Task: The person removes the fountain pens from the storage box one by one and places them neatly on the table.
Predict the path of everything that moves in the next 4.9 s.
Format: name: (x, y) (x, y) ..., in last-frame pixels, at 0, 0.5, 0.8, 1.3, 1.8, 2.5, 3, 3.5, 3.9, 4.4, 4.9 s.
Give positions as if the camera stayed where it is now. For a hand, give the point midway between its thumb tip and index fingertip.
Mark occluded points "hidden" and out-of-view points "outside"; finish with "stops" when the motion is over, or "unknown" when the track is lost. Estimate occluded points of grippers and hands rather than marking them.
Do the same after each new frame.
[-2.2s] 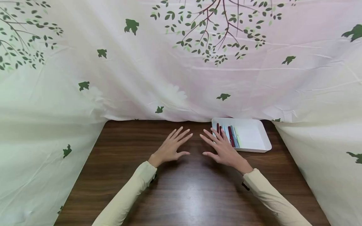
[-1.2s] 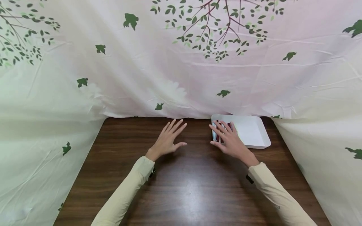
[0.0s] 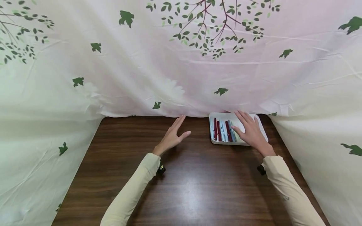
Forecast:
white plastic tray: (238, 129) (238, 129) (238, 129) (238, 129) (238, 129) (238, 129) (235, 129) (232, 130) (230, 130) (227, 131) (225, 131)
left hand: (191, 123) (196, 125) (199, 125) (204, 126) (206, 127) (211, 128) (211, 129) (213, 130) (216, 130) (217, 130) (213, 128)
right hand: (237, 120) (246, 118) (250, 118) (255, 120) (260, 121) (266, 121) (266, 127) (262, 127) (260, 128) (256, 127) (255, 127)

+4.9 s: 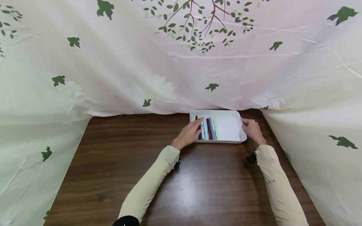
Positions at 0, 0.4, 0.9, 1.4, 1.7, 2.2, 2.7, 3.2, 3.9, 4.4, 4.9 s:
dark red fountain pen: (196, 126) (197, 125) (199, 125) (202, 127) (200, 125) (193, 124) (184, 125) (179, 127) stops
left hand: (205, 124) (202, 131) (202, 132) (204, 128) (203, 126) (196, 124) (186, 125) (182, 127) (180, 128) (180, 127) (174, 120)

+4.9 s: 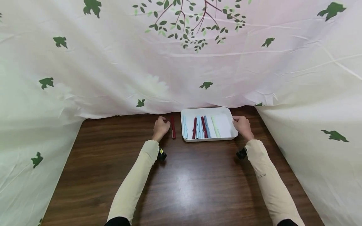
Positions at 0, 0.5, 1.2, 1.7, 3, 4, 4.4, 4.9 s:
dark red fountain pen: (195, 128) (195, 128) (193, 128) (192, 129) (188, 122) (170, 125) (167, 128) (167, 128)
left hand: (169, 120) (179, 115) (198, 129) (196, 131) (191, 122) (172, 124) (170, 127) (169, 126)

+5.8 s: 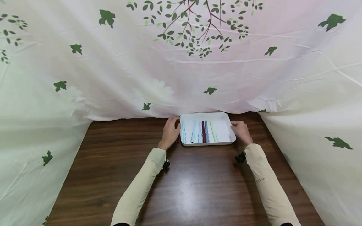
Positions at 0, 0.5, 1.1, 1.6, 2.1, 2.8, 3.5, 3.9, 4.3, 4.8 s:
light blue fountain pen: (184, 132) (184, 132) (184, 132) (184, 131) (187, 131) (190, 132) (190, 129) (182, 126) (174, 127) (164, 130)
left hand: (183, 121) (195, 133) (191, 135) (191, 136) (192, 132) (193, 133) (192, 128) (184, 123) (176, 125) (167, 128)

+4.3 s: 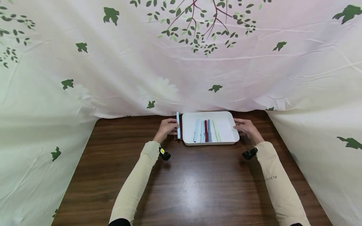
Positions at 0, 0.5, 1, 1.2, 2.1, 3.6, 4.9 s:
light blue fountain pen: (178, 125) (169, 128) stops
left hand: (181, 123) (172, 126) (172, 127) (172, 127) (172, 122) (203, 131) (202, 131)

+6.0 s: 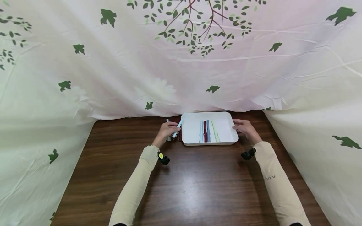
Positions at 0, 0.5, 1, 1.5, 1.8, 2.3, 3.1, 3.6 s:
light blue fountain pen: (178, 127) (169, 127) (163, 128) stops
left hand: (181, 127) (172, 129) (166, 130) (166, 131) (166, 131) (165, 130) (173, 117) (189, 121)

